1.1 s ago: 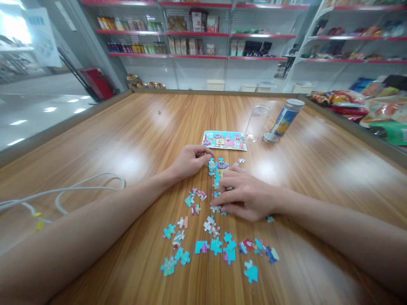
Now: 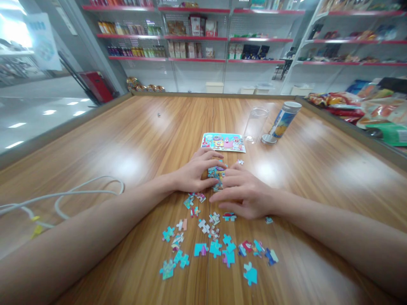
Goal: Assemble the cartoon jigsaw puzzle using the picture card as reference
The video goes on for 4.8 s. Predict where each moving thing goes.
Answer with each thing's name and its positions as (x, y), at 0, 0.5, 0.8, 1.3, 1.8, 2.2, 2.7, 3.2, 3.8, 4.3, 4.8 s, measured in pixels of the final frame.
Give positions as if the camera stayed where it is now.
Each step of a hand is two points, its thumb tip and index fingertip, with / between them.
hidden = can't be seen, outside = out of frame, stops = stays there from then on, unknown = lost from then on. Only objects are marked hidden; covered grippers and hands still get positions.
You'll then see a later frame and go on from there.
partly assembled cartoon puzzle: (221, 178) (224, 175) (224, 175) (223, 175) (225, 175) (222, 172) (221, 172) (221, 172) (222, 173) (220, 171) (219, 169)
pale multicolored puzzle piece: (214, 219) (217, 221) (218, 222) (219, 218) (221, 210) (221, 203) (220, 202) (219, 205) (237, 161) (232, 172) (234, 170)
left hand: (219, 182)/(227, 171) (212, 165)/(220, 164) (212, 165)/(220, 164) (218, 173)/(226, 171) (217, 181)/(228, 176) (209, 176)/(225, 172) (209, 176)/(224, 173) (209, 176)/(224, 173) (215, 178)/(226, 173) (219, 178)/(224, 173) (211, 175)/(224, 171)
right hand: (222, 204)/(216, 201) (222, 224)/(212, 223) (222, 224)/(218, 222) (222, 217)/(220, 211) (221, 215)/(221, 213) (220, 208)/(224, 202) (220, 207)/(222, 202) (221, 208)/(221, 204) (235, 162)/(237, 162) (233, 172)/(230, 174) (236, 171)/(232, 172)

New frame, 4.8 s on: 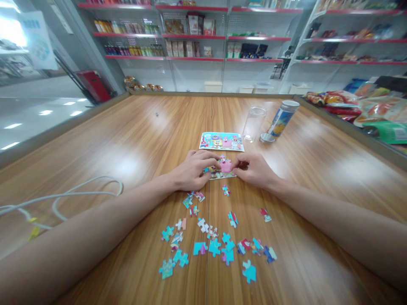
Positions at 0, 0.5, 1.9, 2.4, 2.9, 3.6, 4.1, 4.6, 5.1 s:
left hand: (210, 175)/(223, 170) (210, 176)/(224, 172) (212, 177)/(225, 171) (214, 184)/(231, 180) (208, 165)/(216, 165) (207, 163)/(209, 157) (208, 165)/(215, 161) stops
right hand: (235, 170)/(231, 171) (228, 165)/(229, 166) (232, 168)/(232, 170) (235, 161)/(234, 163) (232, 166)/(229, 168) (233, 169)/(229, 169) (233, 172)/(220, 169) stops

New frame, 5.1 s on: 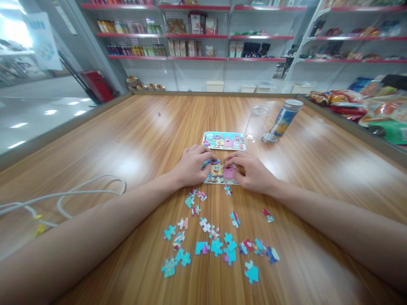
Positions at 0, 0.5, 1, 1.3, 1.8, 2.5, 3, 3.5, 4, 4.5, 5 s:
pink and purple puzzle piece: (202, 196) (202, 196) (208, 195) (214, 198) (223, 177) (224, 174) (225, 171) (226, 169) stops
left hand: (210, 165)/(217, 161) (208, 163)/(215, 159) (216, 173)/(225, 167) (214, 173)/(226, 172) (211, 172)/(226, 172) (203, 169)/(221, 169) (204, 169)/(223, 166) (203, 169)/(223, 167) (214, 170)/(225, 168) stops
right hand: (236, 172)/(225, 169) (238, 167)/(228, 167) (220, 211)/(209, 207) (220, 206)/(215, 208) (225, 178)/(223, 179) (228, 173)/(223, 170) (229, 173)/(225, 169) (229, 172)/(225, 169) (235, 172)/(229, 169) (237, 170)/(232, 168) (235, 169)/(232, 170)

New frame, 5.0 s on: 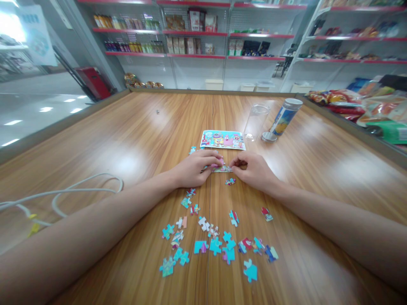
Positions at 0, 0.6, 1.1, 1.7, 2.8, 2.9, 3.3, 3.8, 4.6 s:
left hand: (215, 167)/(224, 167) (215, 167)/(224, 167) (199, 157)/(212, 150) (204, 162)/(213, 159) (205, 164)/(217, 159) (205, 164)/(218, 159) (205, 164)/(217, 157) (204, 163)/(215, 156) (200, 160)/(213, 156)
right hand: (235, 168)/(231, 169) (235, 168)/(231, 168) (238, 163)/(233, 162) (235, 170)/(229, 170) (232, 172)/(226, 166) (232, 171)/(225, 164) stops

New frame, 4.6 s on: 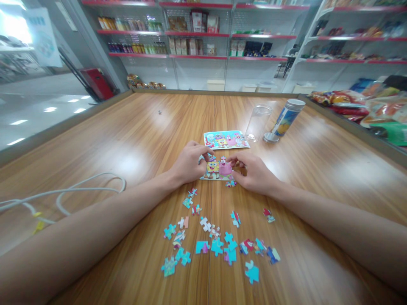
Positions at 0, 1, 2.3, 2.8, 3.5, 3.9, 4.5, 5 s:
white and red patterned puzzle piece: (216, 231) (216, 231) (215, 233) (215, 229) (219, 228) (221, 228) (220, 222) (219, 222)
left hand: (202, 161)/(214, 157) (201, 161)/(215, 157) (198, 157)/(211, 155) (194, 152)/(206, 150) (207, 142)/(206, 140) (202, 138)/(206, 146) (203, 141)/(206, 154) (204, 142)/(206, 154)
right hand: (234, 173)/(226, 163) (231, 184)/(226, 188) (233, 214)/(218, 226) (222, 229)/(214, 225) (220, 238)/(216, 236) (225, 227)/(217, 227) (224, 222)/(221, 222) (225, 223)/(218, 222)

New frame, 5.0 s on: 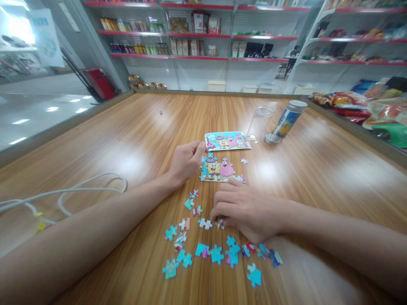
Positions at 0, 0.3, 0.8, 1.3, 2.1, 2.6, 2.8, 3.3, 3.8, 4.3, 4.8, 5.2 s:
teal puzzle piece with green marks: (189, 204) (189, 204) (189, 204) (189, 204) (189, 204) (189, 204) (189, 204) (189, 204) (189, 204) (206, 204) (218, 203) (220, 205)
red and green puzzle piece: (197, 211) (197, 211) (197, 211) (197, 211) (197, 211) (197, 211) (197, 211) (197, 211) (196, 212) (207, 216) stops
left hand: (205, 143)/(208, 155) (206, 144)/(207, 155) (206, 144)/(207, 156) (206, 144)/(207, 156) (206, 145)/(208, 156) (206, 145)/(208, 157) (206, 145)/(207, 156) (204, 143)/(207, 155) (196, 139)/(201, 150) (198, 140)/(202, 150) (197, 147)/(202, 150) (206, 166)/(212, 154)
right hand: (226, 225)/(219, 224) (225, 224)/(223, 222) (223, 222)/(227, 220) (225, 225)/(217, 225) (233, 239)/(249, 220) (234, 184)/(229, 191) (240, 175)/(232, 179) (239, 187)/(229, 197) (215, 242)/(195, 215) (220, 227)/(206, 214) (219, 205)/(220, 202) (221, 206)/(224, 203)

